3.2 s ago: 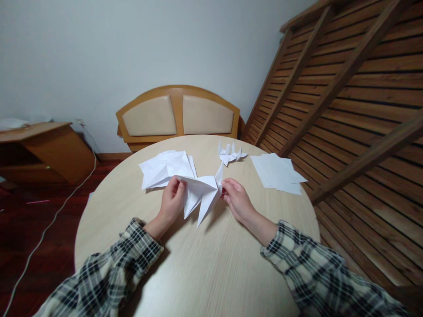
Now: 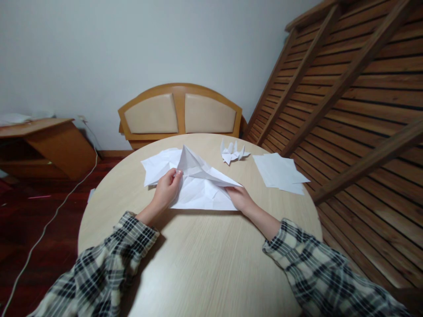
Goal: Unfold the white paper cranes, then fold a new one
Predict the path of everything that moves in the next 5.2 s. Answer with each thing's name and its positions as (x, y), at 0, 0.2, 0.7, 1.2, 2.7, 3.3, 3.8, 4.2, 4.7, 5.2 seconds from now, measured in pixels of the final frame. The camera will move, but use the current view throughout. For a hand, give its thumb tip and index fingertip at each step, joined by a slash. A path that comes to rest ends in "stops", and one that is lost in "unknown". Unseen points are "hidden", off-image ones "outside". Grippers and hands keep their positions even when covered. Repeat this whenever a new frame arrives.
white origami paper (crane / creased sheet): (201, 184) (200, 181) (199, 182) (206, 182) (211, 188) (212, 206) (209, 209) (213, 197) (208, 178) (206, 177)
left hand: (182, 172)/(178, 181) (179, 172)/(177, 181) (181, 174)/(179, 183) (180, 172)/(178, 181) (187, 175)/(185, 183) (188, 176)/(186, 182) (188, 176)/(192, 182) (187, 175)/(190, 182) (187, 176)/(186, 182) (186, 175)/(184, 181)
right hand: (220, 184)/(218, 184) (220, 183)/(221, 185) (216, 184)/(225, 190) (231, 172)/(232, 181) (233, 171)/(227, 173) (230, 174)/(228, 178) (230, 173)/(226, 179) (236, 169)/(230, 174) (233, 171)/(229, 171) (228, 175)/(228, 175)

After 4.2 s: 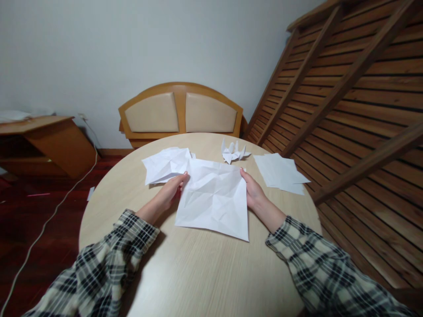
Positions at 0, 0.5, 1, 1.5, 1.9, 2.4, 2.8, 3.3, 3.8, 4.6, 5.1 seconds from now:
white origami paper (crane / creased sheet): (213, 196) (209, 177) (207, 176) (208, 166) (173, 152) (175, 161) stops
white paper crane: (241, 153) (241, 153) (241, 153) (241, 153) (241, 153) (241, 153) (241, 153) (241, 153) (240, 152) (243, 154) (210, 179)
left hand: (188, 174)/(191, 181) (189, 175)/(187, 181) (187, 173)/(186, 180) (184, 173)/(182, 170) (156, 166)/(145, 157) (177, 173)/(178, 164) (200, 187)/(207, 180) (198, 185)/(204, 180) (197, 186)/(204, 181) (197, 187)/(205, 182) (204, 191)/(207, 177)
right hand: (237, 169)/(231, 173) (235, 170)/(230, 170) (229, 175)/(229, 174) (238, 171)/(235, 169) (237, 173)/(231, 171) (238, 172)/(230, 172) (239, 167)/(236, 170) (244, 160)/(244, 153) (242, 161)/(241, 155) (246, 164)/(247, 150) (222, 182)/(213, 166)

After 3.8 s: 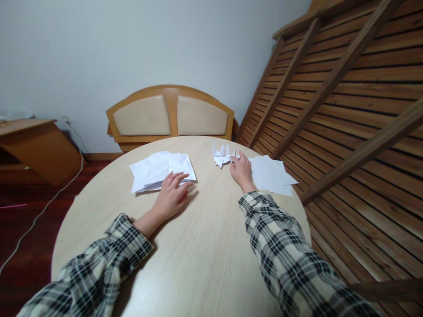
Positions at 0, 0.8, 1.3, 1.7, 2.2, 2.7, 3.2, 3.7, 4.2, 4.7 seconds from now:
white paper crane: (230, 156) (232, 158) (198, 186) (194, 192) (193, 192) (191, 185) (191, 187) (192, 183) (192, 183) (190, 180)
left hand: (187, 192)/(194, 186) (186, 193)/(194, 187) (194, 197)/(196, 183) (187, 193)/(194, 182) (192, 197)/(196, 183) (185, 188)/(187, 185) (185, 186)/(185, 185) (190, 192)/(188, 175) (187, 188)/(182, 190) (184, 187)/(179, 193)
right hand: (233, 164)/(231, 158) (236, 168)/(236, 153) (212, 187)/(202, 171) (208, 193)/(195, 178) (209, 194)/(196, 177) (209, 189)/(199, 176) (197, 199)/(201, 198) (207, 185)/(207, 190) (206, 185)/(206, 191) (201, 192)/(202, 196)

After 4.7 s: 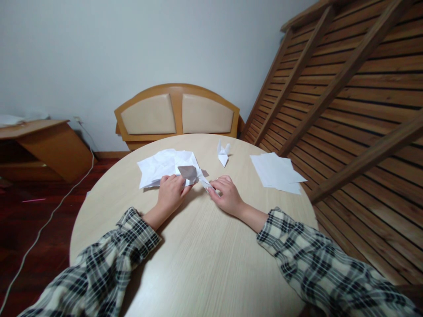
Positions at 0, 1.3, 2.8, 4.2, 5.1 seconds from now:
white paper crane: (196, 176) (196, 180) (198, 183) (208, 185) (204, 187)
left hand: (190, 183)/(185, 189) (200, 184)/(199, 186) (195, 179)/(201, 192) (203, 189)/(206, 183) (198, 193)/(203, 184)
right hand: (207, 188)/(208, 192) (200, 202)/(195, 194) (220, 175)/(215, 175) (220, 174)/(221, 175) (207, 195)/(212, 191)

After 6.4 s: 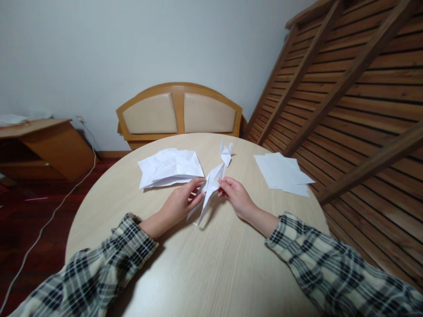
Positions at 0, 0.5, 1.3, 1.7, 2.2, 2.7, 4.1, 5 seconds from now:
left hand: (203, 195)/(206, 183) (197, 190)/(203, 180) (203, 188)/(207, 182) (202, 189)/(207, 181) (203, 189)/(208, 180) (203, 193)/(212, 185) (207, 196)/(207, 184) (204, 185)/(204, 189)
right hand: (217, 179)/(219, 188) (217, 180)/(218, 189) (215, 183)/(216, 184) (212, 188)/(215, 182) (216, 189)/(214, 183) (216, 188)/(217, 191) (213, 188)/(213, 182) (214, 182)/(216, 185)

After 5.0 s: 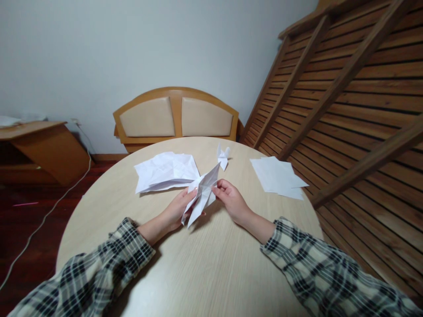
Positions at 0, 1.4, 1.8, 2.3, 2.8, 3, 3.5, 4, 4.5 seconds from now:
left hand: (200, 189)/(201, 193) (195, 191)/(196, 187) (198, 193)/(197, 190) (192, 188)/(192, 180) (189, 187)/(191, 185) (190, 189)/(192, 187) (190, 189)/(194, 187) (196, 191)/(195, 184) (193, 189)/(193, 191)
right hand: (211, 186)/(213, 189) (211, 189)/(213, 187) (211, 189)/(214, 187) (212, 189)/(216, 181) (216, 191)/(213, 186) (209, 199)/(202, 194) (208, 204)/(207, 200) (205, 197)/(208, 195) (209, 191)/(213, 175)

